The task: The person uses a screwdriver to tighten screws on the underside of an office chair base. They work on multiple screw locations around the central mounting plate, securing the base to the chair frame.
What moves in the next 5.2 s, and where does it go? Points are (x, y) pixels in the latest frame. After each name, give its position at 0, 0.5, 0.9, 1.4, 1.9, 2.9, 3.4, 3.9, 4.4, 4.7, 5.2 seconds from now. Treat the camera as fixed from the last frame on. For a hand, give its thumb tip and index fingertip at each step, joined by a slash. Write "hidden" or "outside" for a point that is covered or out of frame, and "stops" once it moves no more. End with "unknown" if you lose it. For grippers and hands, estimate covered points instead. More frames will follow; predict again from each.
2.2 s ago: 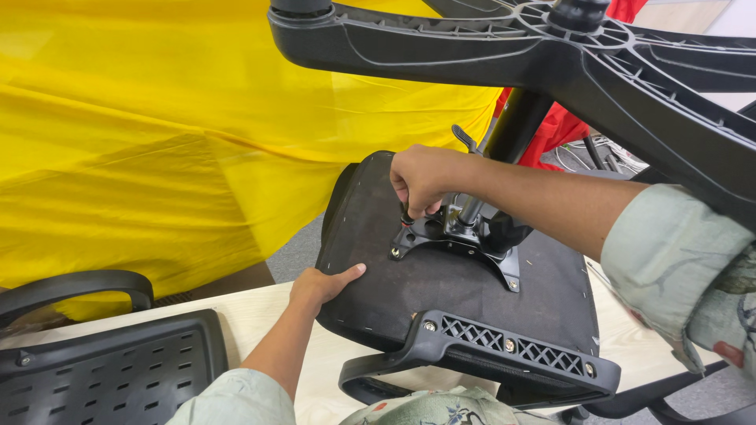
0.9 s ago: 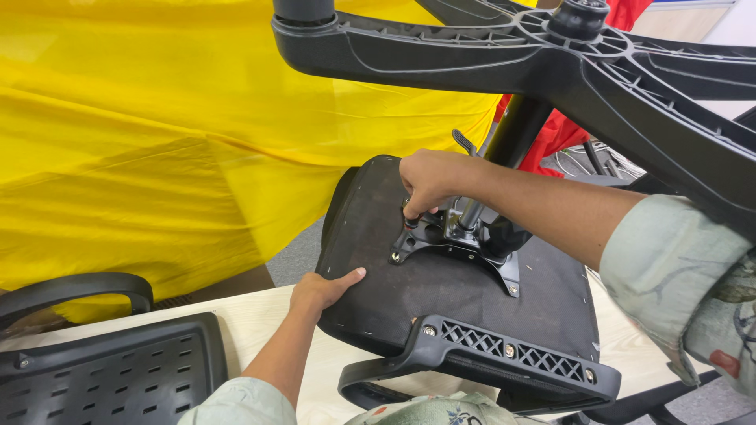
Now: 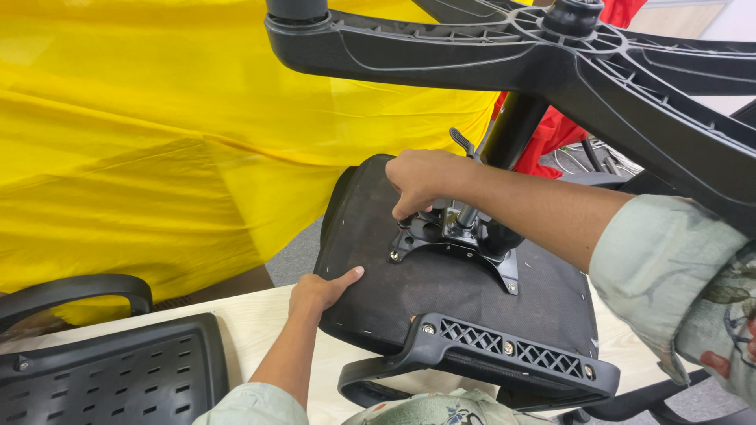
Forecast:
red and black screwdriver: (404, 220) (403, 220) (405, 219) (413, 219) (403, 213) (391, 201) (394, 211) (403, 208) (406, 209) (412, 207) (398, 209)
right hand: (405, 216)/(427, 207) (410, 222)/(417, 205) (404, 213)/(420, 207) (414, 215)/(433, 211) (421, 219)/(409, 207) (383, 198)/(380, 166) (390, 223)/(392, 171) (401, 225)/(406, 170) (396, 225)/(410, 168) (407, 226)/(419, 173) (393, 226)/(395, 170)

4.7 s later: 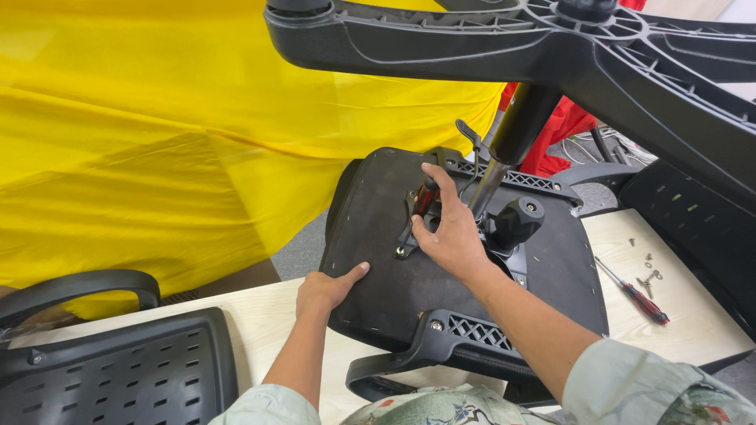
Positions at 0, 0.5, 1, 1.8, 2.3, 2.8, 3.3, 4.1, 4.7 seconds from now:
red and black screwdriver: (422, 202) (409, 204) (418, 203) (419, 202) (408, 203) (400, 203) (404, 203) (410, 200) (415, 204)
left hand: (368, 269)/(332, 289) (368, 269)/(331, 288) (368, 269)/(327, 287) (368, 269)/(325, 288) (405, 241)/(385, 227) (402, 230)/(390, 218) (416, 224)/(394, 210) (405, 218)/(403, 201) (419, 229)/(405, 206)
right hand: (416, 221)/(430, 167) (403, 220)/(406, 165) (402, 222)/(421, 164) (403, 223)/(429, 158) (392, 223)/(407, 165) (404, 194)/(396, 167) (396, 195)/(401, 165) (407, 196)/(410, 163) (409, 197)/(409, 166)

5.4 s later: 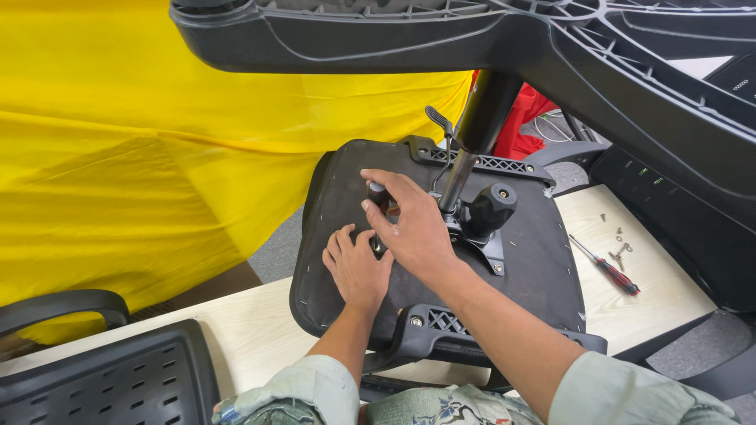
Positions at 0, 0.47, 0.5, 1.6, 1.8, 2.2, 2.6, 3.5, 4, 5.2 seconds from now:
left hand: (394, 251)/(371, 234) (394, 251)/(371, 231) (395, 251)/(372, 231) (390, 260)/(373, 232) (384, 258)/(372, 232) (383, 255)/(371, 232) (388, 254)/(370, 232) (378, 256)/(370, 230) (383, 246)/(375, 240) (383, 247)/(377, 233)
right hand: (367, 207)/(365, 172) (369, 202)/(368, 170) (369, 201)/(368, 169) (379, 200)/(371, 156) (381, 201)/(374, 157) (378, 201)/(374, 159) (376, 202)/(377, 160) (373, 206)/(374, 165) (372, 203)/(384, 173) (372, 211)/(375, 174)

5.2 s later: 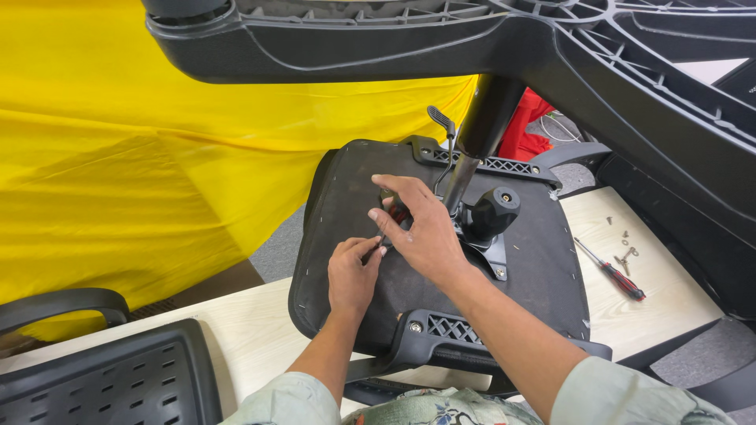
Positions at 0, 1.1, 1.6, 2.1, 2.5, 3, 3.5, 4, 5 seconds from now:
red and black screwdriver: (392, 210) (388, 203) (382, 199) (380, 200) (374, 203) (382, 200) (374, 205) (388, 199) (383, 202)
right hand: (373, 215)/(376, 178) (381, 207)/(378, 158) (371, 210)/(372, 171) (370, 209)/(370, 166) (371, 211)/(360, 163) (367, 211)/(376, 168) (370, 202)/(362, 172) (365, 197)/(383, 168) (377, 210)/(373, 156)

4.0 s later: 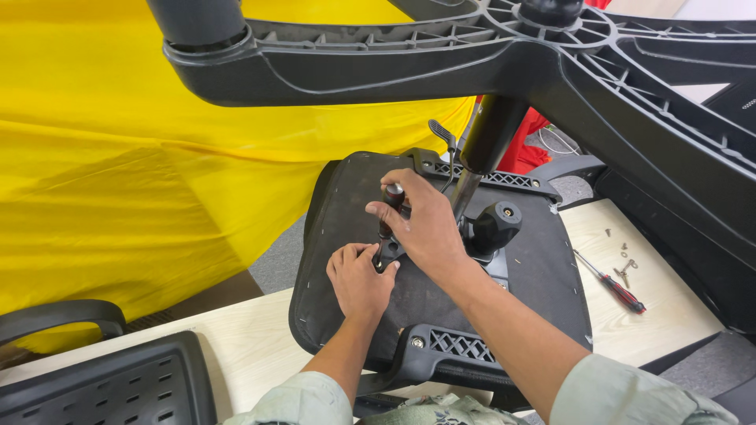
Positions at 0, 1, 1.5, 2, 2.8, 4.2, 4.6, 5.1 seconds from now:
left hand: (395, 267)/(378, 247) (384, 258)/(377, 253) (381, 258)/(375, 245) (383, 259)/(372, 252) (379, 263)/(375, 251) (378, 265)/(365, 249) (375, 265)/(365, 252) (381, 261)/(371, 259)
right hand: (367, 209)/(385, 180) (379, 223)/(375, 170) (380, 220)/(376, 175) (364, 229)/(371, 187) (379, 219)/(384, 174) (380, 216)/(381, 184) (367, 217)/(375, 188) (382, 200)/(385, 181)

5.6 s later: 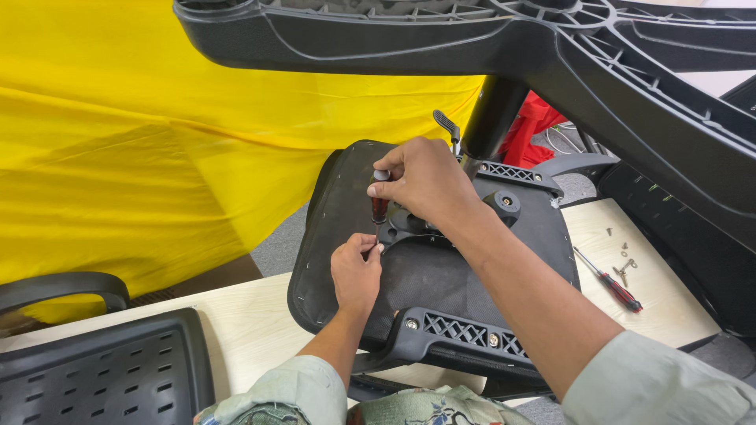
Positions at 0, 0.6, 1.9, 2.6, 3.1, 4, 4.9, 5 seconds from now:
right hand: (376, 194)/(383, 167) (363, 194)/(412, 194) (379, 196)/(414, 190) (383, 206)/(385, 170) (381, 205)/(383, 169) (377, 209)/(384, 179) (375, 210)/(377, 173) (375, 212)/(377, 173)

